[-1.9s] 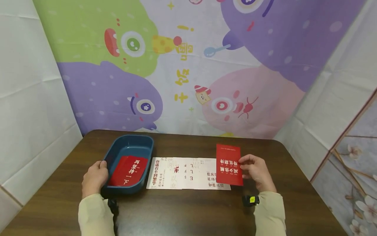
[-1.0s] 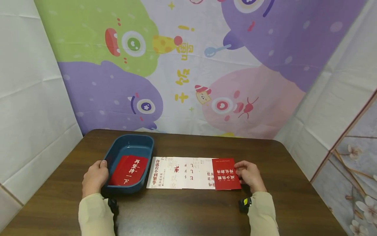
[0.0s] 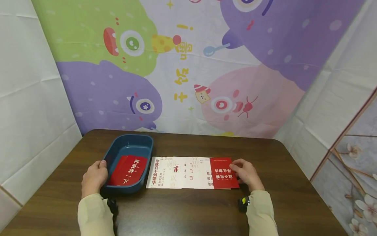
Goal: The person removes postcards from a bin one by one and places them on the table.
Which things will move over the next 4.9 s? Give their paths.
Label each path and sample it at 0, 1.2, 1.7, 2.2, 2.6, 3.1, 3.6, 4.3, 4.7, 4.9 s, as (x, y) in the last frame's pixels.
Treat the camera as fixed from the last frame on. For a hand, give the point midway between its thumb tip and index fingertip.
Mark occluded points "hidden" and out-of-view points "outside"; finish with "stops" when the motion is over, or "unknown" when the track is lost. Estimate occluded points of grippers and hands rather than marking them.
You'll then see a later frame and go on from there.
right hand: (227, 162) (227, 163) (226, 163) (226, 162) (226, 160) (146, 170) (121, 175) (122, 177) (123, 174) (121, 177)

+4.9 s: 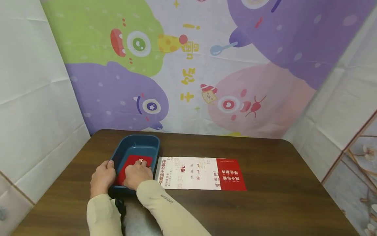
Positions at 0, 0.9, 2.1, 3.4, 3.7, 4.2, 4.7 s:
red postcard with vertical text (再坚持一下): (134, 168) (129, 164) (148, 143) (246, 166) (242, 171) (241, 174) (241, 174)
right hand: (128, 177) (130, 165) (160, 144) (253, 161) (249, 165) (246, 166) (245, 166)

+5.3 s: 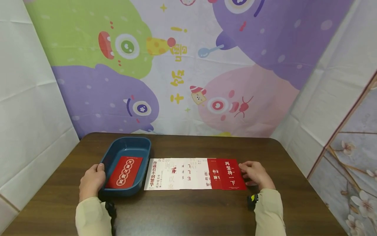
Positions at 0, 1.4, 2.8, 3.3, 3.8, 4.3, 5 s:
red postcard with circled characters (万喜万般宜): (125, 172) (125, 172) (125, 171) (123, 171) (117, 168) (120, 156) (168, 156)
right hand: (235, 163) (230, 162) (124, 170) (125, 168) (124, 160) (129, 150) (179, 144)

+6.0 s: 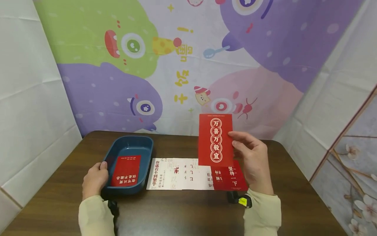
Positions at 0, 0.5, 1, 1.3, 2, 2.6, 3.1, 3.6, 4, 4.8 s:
red postcard with circled characters (万喜万般宜): (216, 140) (230, 140) (239, 142) (242, 145) (242, 156) (240, 160) (240, 163) (239, 169) (238, 171) (239, 172)
right hand: (228, 135) (240, 136) (248, 138) (249, 140) (248, 152) (246, 156) (246, 158) (246, 163) stops

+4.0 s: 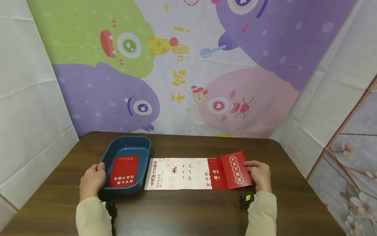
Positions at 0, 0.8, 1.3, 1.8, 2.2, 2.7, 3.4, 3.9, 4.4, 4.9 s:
right hand: (242, 162) (243, 164) (243, 163) (243, 162) (242, 162) (241, 162) (241, 162) (241, 162) (238, 160) (226, 153)

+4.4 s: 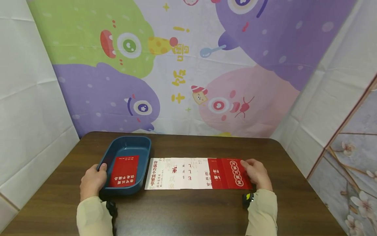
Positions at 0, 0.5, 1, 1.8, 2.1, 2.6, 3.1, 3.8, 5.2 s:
red postcard with two text rows (你可以哭): (124, 171) (124, 171) (124, 171) (123, 170) (122, 172) (124, 172) (123, 166) (123, 167) (171, 165)
right hand: (238, 160) (226, 153) (163, 156) (124, 175) (124, 178) (124, 176) (120, 172) (125, 161) (174, 152)

